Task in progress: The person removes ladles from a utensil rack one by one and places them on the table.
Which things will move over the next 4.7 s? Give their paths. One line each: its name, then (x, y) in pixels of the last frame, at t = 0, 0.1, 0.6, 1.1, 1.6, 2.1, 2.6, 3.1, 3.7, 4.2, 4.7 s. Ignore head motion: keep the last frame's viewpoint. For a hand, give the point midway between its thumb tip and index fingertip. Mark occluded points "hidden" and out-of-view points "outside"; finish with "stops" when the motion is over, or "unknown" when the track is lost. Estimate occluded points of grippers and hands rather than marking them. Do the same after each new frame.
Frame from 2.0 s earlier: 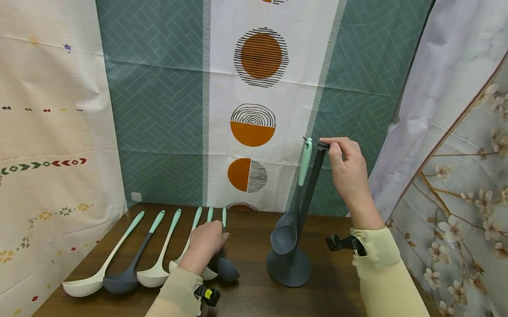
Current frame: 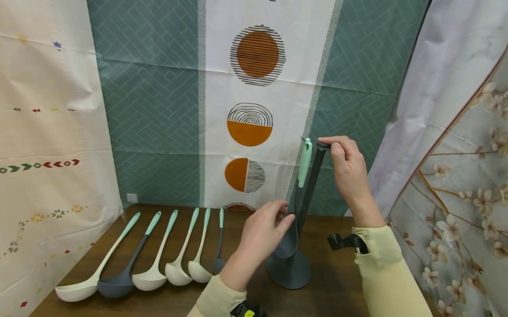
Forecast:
left hand: (290, 212) (291, 212) (296, 213) (298, 217) (297, 218) (296, 223) (294, 224) (294, 224) (292, 223) (290, 221) (288, 220)

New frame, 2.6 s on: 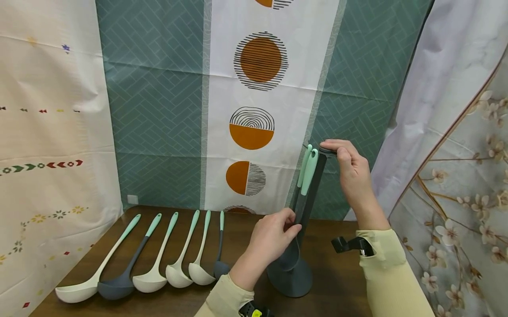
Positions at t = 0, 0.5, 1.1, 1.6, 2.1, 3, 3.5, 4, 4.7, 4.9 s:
dark gray ladle with mint handle: (302, 205) (301, 205) (300, 204) (297, 201) (293, 198) (274, 197) (262, 199) (258, 203) (254, 213) (254, 214)
left hand: (295, 227) (295, 226) (294, 226) (292, 224) (290, 222) (271, 220) (260, 219) (254, 222) (250, 230) (249, 232)

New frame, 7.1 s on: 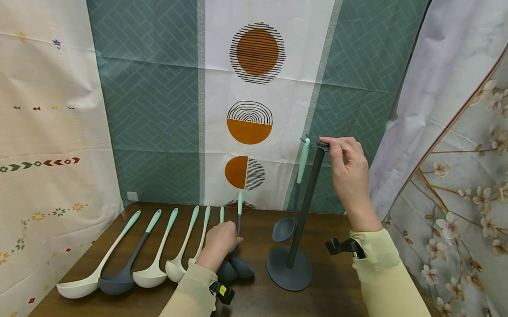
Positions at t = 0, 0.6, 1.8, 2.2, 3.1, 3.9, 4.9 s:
left hand: (236, 242) (235, 246) (241, 229) (263, 212) (292, 205) (295, 209) (294, 214)

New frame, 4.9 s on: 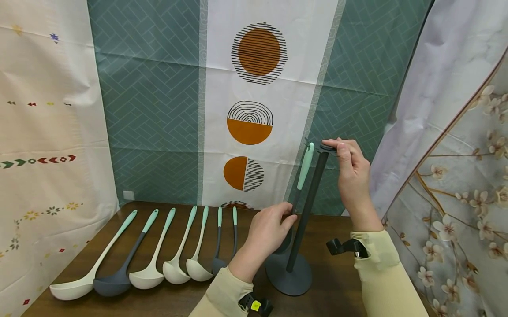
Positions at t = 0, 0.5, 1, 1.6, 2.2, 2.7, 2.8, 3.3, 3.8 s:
dark gray ladle with mint handle: (297, 197) (296, 197) (294, 195) (291, 195) (287, 192) (284, 190) (284, 190) (279, 193) (271, 204)
left hand: (294, 215) (293, 215) (292, 213) (289, 212) (286, 211) (283, 213) (282, 213) (279, 214) (268, 221)

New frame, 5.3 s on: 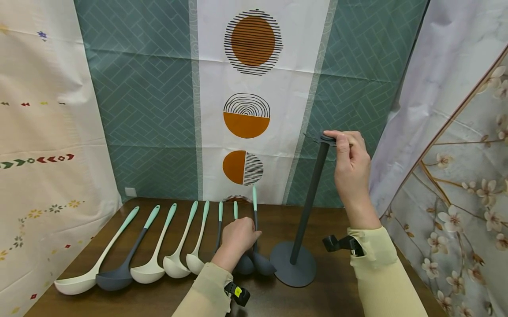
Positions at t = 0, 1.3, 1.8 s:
dark gray ladle with mint handle: (256, 223) (253, 235) (254, 236)

